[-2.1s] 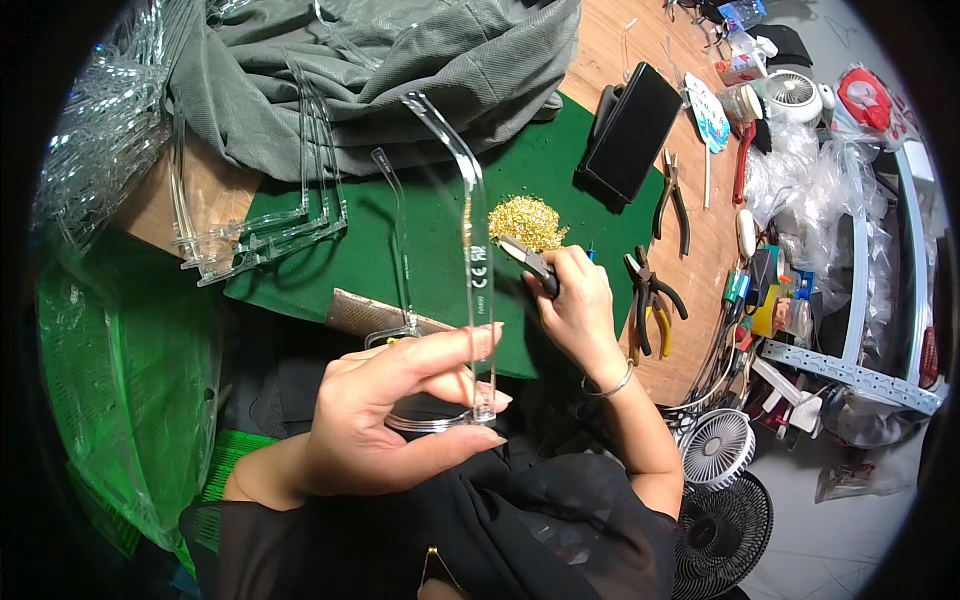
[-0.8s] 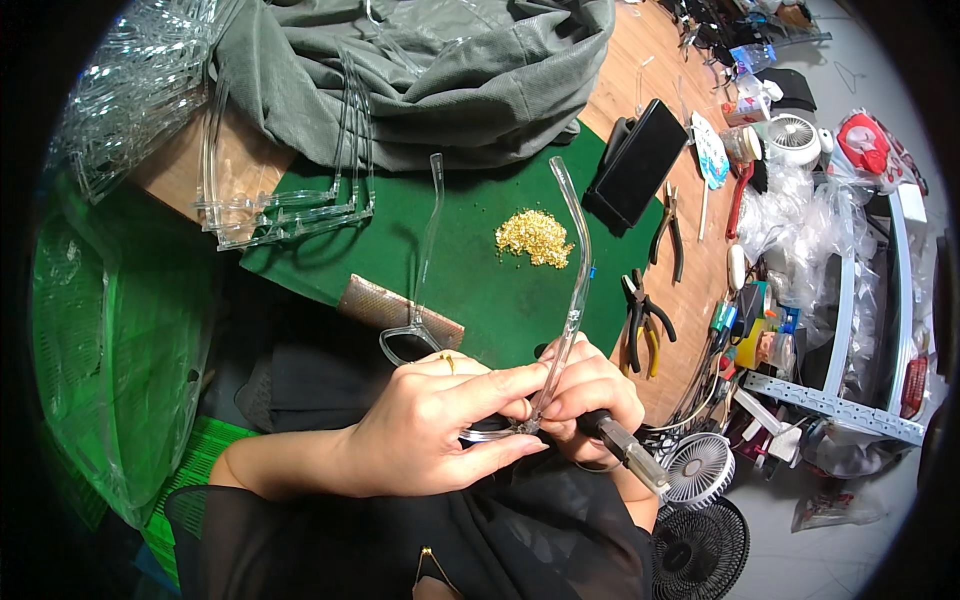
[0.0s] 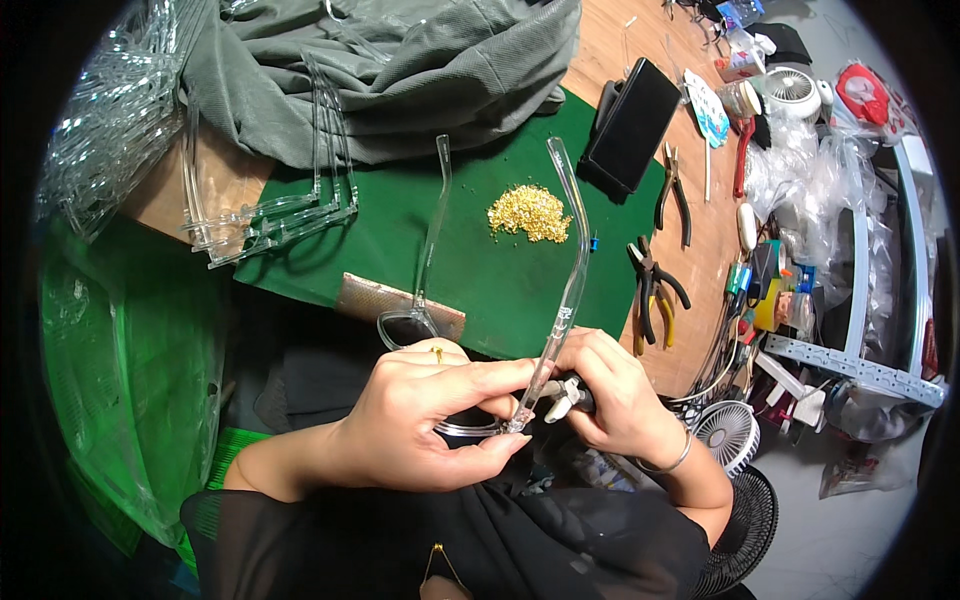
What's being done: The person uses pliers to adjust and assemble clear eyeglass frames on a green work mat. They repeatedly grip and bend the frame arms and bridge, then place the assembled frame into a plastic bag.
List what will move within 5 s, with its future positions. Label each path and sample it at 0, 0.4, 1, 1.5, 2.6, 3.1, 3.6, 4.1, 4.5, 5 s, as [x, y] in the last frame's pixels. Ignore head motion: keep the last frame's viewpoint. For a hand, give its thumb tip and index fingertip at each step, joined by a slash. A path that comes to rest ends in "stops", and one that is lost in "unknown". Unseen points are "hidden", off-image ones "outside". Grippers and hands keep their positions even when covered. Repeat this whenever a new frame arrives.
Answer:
clear eyeglass frame: [477, 337] [475, 342] [458, 331] [457, 334] [482, 321] [471, 326] [480, 329] [481, 326] [475, 291] [445, 316]
black-handled pliers with white padded jaws: [570, 397] [556, 406] [557, 415] [556, 420] [552, 331] [552, 405] [551, 396] [570, 345] [584, 306] [588, 319]
left hand: [504, 431]/[536, 362] [503, 435]/[534, 365] [496, 429]/[532, 392] [498, 421]/[550, 393] [512, 421]/[515, 314] [509, 415]/[527, 328] [510, 418]/[529, 324] [502, 432]/[516, 321] [461, 401]/[491, 279] [355, 324]/[410, 300]
right hand: [562, 399]/[556, 368] [557, 408]/[550, 376] [551, 404]/[560, 387] [539, 397]/[570, 390] [527, 358]/[529, 324] [536, 448]/[545, 431] [535, 425]/[570, 409] [549, 383]/[555, 360] [553, 328]/[560, 318] [553, 334]/[561, 324]

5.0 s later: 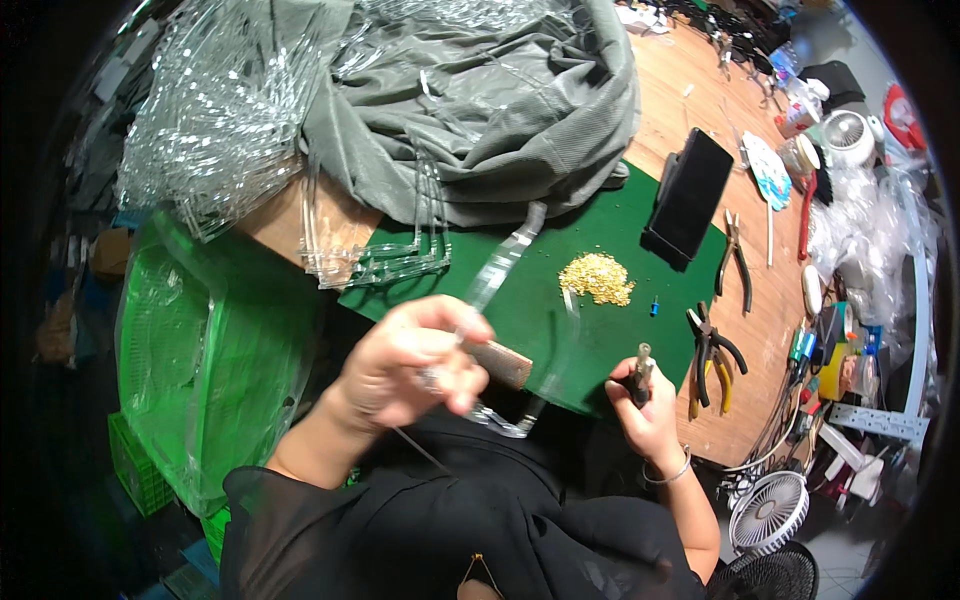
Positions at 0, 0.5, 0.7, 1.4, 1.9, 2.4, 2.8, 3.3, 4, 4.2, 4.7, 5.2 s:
clear eyeglass frame: [502, 345] [280, 315] [386, 247] [395, 283] stops
black-handled pliers with white padded jaws: [642, 376] [642, 369] [623, 366] [636, 405] [565, 364] [626, 316] [589, 317] [653, 426] [642, 475] [642, 480] [634, 495] [644, 487]
clear eyeglass frame: [465, 105] [465, 105] [465, 105] [539, 111] [549, 147] [497, 354] [484, 342] [510, 351] [514, 364] [514, 365] stops
left hand: [433, 339]/[477, 328] [237, 327]/[264, 308] [452, 266]/[434, 248] [543, 133]/[524, 142] [554, 241]/[513, 89] [527, 462]/[552, 384] [516, 440]/[528, 345] [559, 450]/[568, 344] [557, 482]/[582, 379] [556, 484]/[582, 380] [553, 495]/[585, 392] [550, 497]/[582, 394]
right hand: [609, 388]/[617, 380] [609, 389]/[617, 377] [596, 384]/[606, 370] [604, 395]/[616, 389] [584, 375]/[584, 338] [616, 335]/[626, 321] [588, 332]/[598, 319] [579, 407]/[595, 399] [559, 434]/[582, 424] [559, 441]/[580, 429] [556, 452]/[576, 440] [553, 460]/[576, 440]

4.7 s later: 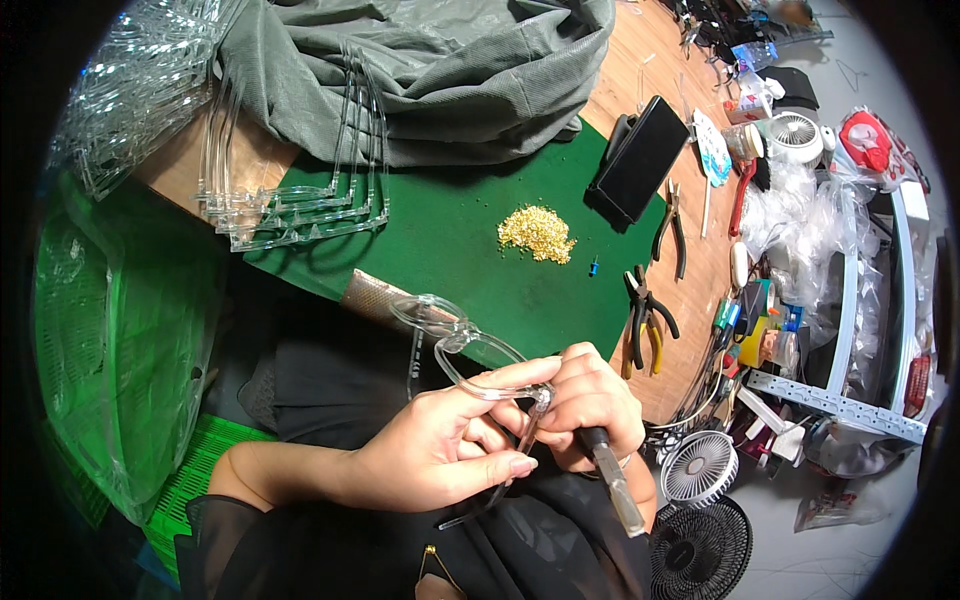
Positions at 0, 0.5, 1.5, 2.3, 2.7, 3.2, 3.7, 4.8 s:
black-handled pliers with white padded jaws: [610, 472] [621, 463] [572, 422] [530, 443] [524, 457] [523, 454] [528, 428] [530, 265]
clear eyeglass frame: [461, 336] [461, 337] [456, 331] [476, 324] [505, 316] [506, 316] [483, 305] [395, 297]
left hand: [518, 475]/[542, 362] [514, 478]/[537, 363] [497, 465]/[527, 364] [500, 476]/[540, 397] [514, 476]/[545, 418] [519, 469]/[545, 416] [523, 457]/[543, 388] [476, 448]/[469, 320]
right hand: [519, 431]/[541, 417] [517, 439]/[543, 417] [542, 412]/[551, 387] [524, 428]/[536, 407] [530, 418]/[540, 391] [526, 413]/[536, 395] [527, 403]/[534, 374] [534, 281]/[541, 266]

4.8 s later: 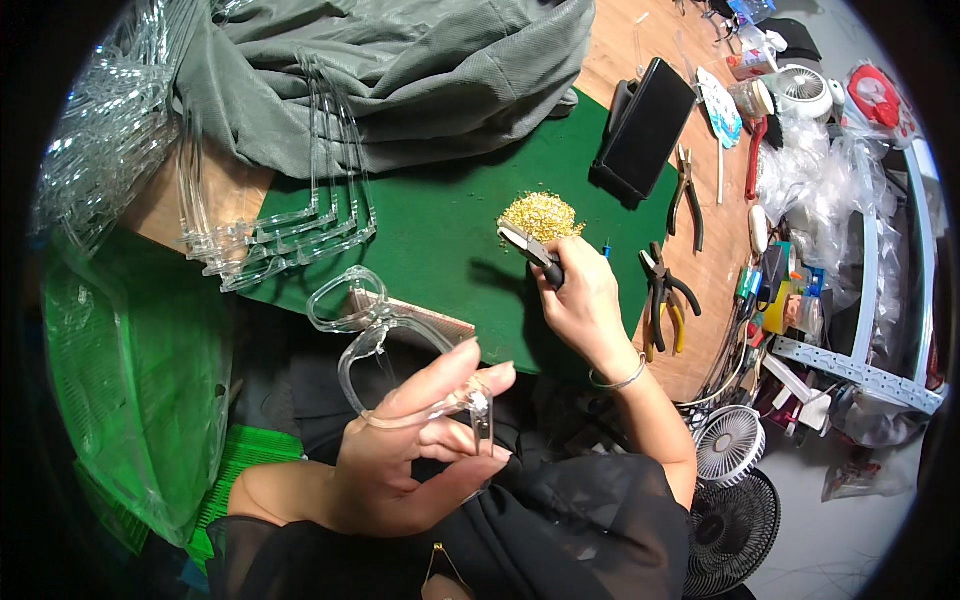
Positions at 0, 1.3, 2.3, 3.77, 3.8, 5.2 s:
black-handled pliers with white padded jaws: [535, 255] [634, 447] [621, 486] [555, 419] [554, 419] [541, 434]
clear eyeglass frame: [384, 327] [449, 350] [451, 356] [441, 351] [442, 352] [477, 321]
left hand: [486, 470]/[464, 346] [537, 468]/[536, 365] [529, 488]/[536, 365] [506, 478]/[523, 386] [507, 479]/[523, 386] [540, 482]/[551, 414]
right hand: [542, 271]/[548, 255] [531, 416]/[551, 404] [526, 442]/[547, 425] [552, 420]/[546, 384] [552, 423]/[546, 387] [550, 404]/[551, 374]

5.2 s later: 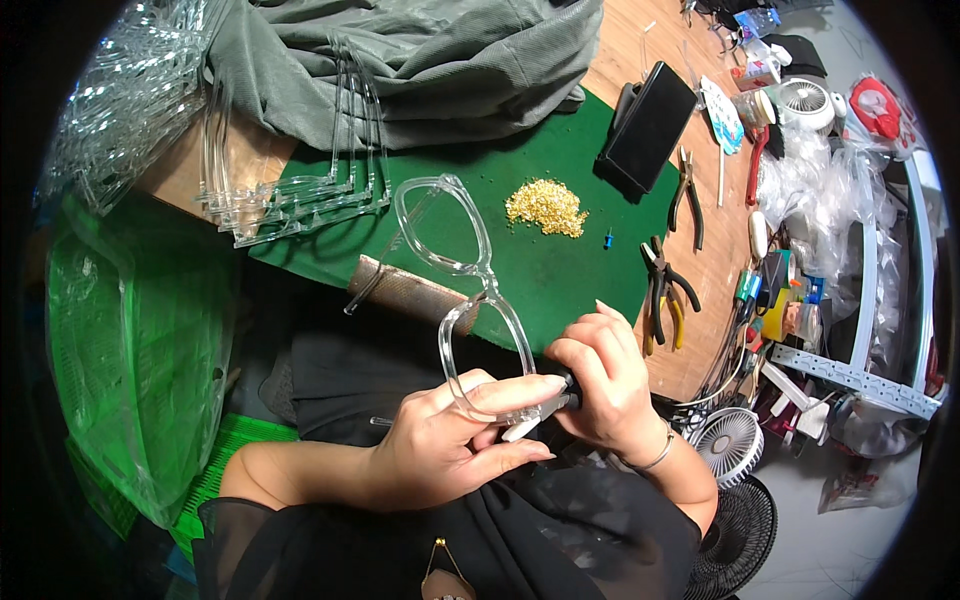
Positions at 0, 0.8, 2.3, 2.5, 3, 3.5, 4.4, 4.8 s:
black-handled pliers with white padded jaws: [543, 411] [554, 236] [630, 444] [626, 450] [619, 452] [619, 443] [554, 408] [550, 419]
clear eyeglass frame: [486, 285] [410, 267] [561, 275] [558, 274] [561, 280] [557, 275] [560, 304] [581, 332]
left hand: [541, 455]/[555, 378] [458, 464]/[474, 410] [532, 404]/[502, 266] [531, 407]/[496, 264] [525, 411]/[499, 267] [516, 412]/[493, 264] [549, 459]/[511, 296] [545, 454]/[521, 334]
right hand: [552, 382]/[555, 348] [545, 252]/[555, 240] [532, 409]/[553, 399] [529, 413]/[548, 400] [522, 418]/[543, 404] [521, 417]/[542, 400] [570, 402]/[554, 357] [578, 402]/[561, 367]

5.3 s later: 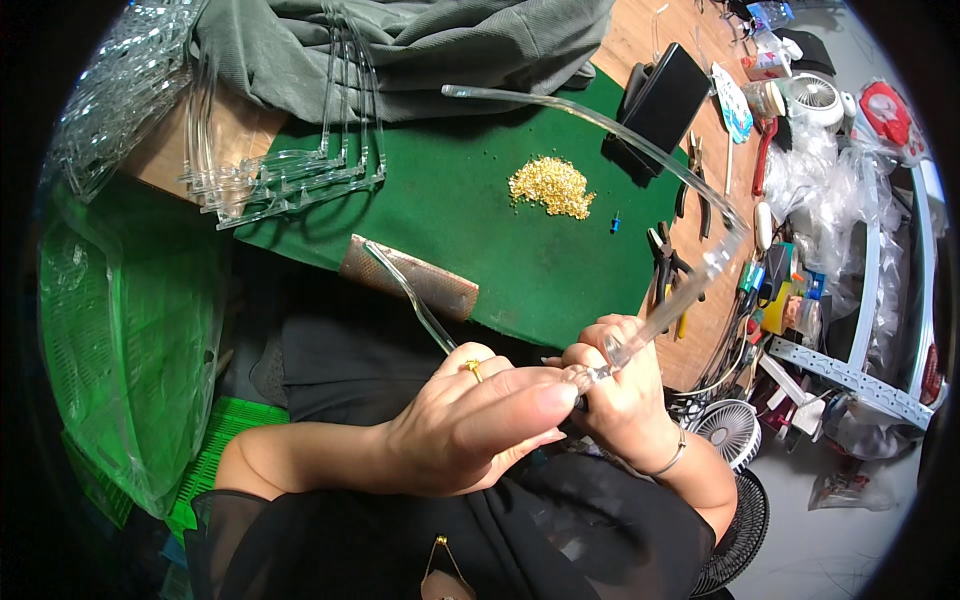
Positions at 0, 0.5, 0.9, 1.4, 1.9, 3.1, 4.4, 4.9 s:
black-handled pliers with white padded jaws: [573, 405] [551, 406] [541, 391] [560, 229] [517, 193] [648, 433] [652, 437] [645, 445]
clear eyeglass frame: [615, 352] [599, 328] [592, 329] [492, 243] [514, 228] [579, 253] [591, 278] [594, 282]
left hand: [547, 430]/[571, 385] [549, 438]/[535, 331] [537, 413]/[543, 331] [486, 404]/[380, 223] [506, 401]/[417, 207] [548, 405]/[524, 259] [552, 419]/[537, 286] [553, 415]/[545, 305]
right hand: [573, 374]/[571, 353] [569, 376]/[562, 337] [574, 363]/[572, 355] [552, 247]/[560, 228] [519, 218]/[534, 212] [547, 397]/[567, 381] [556, 410]/[573, 398] [547, 407]/[570, 396]

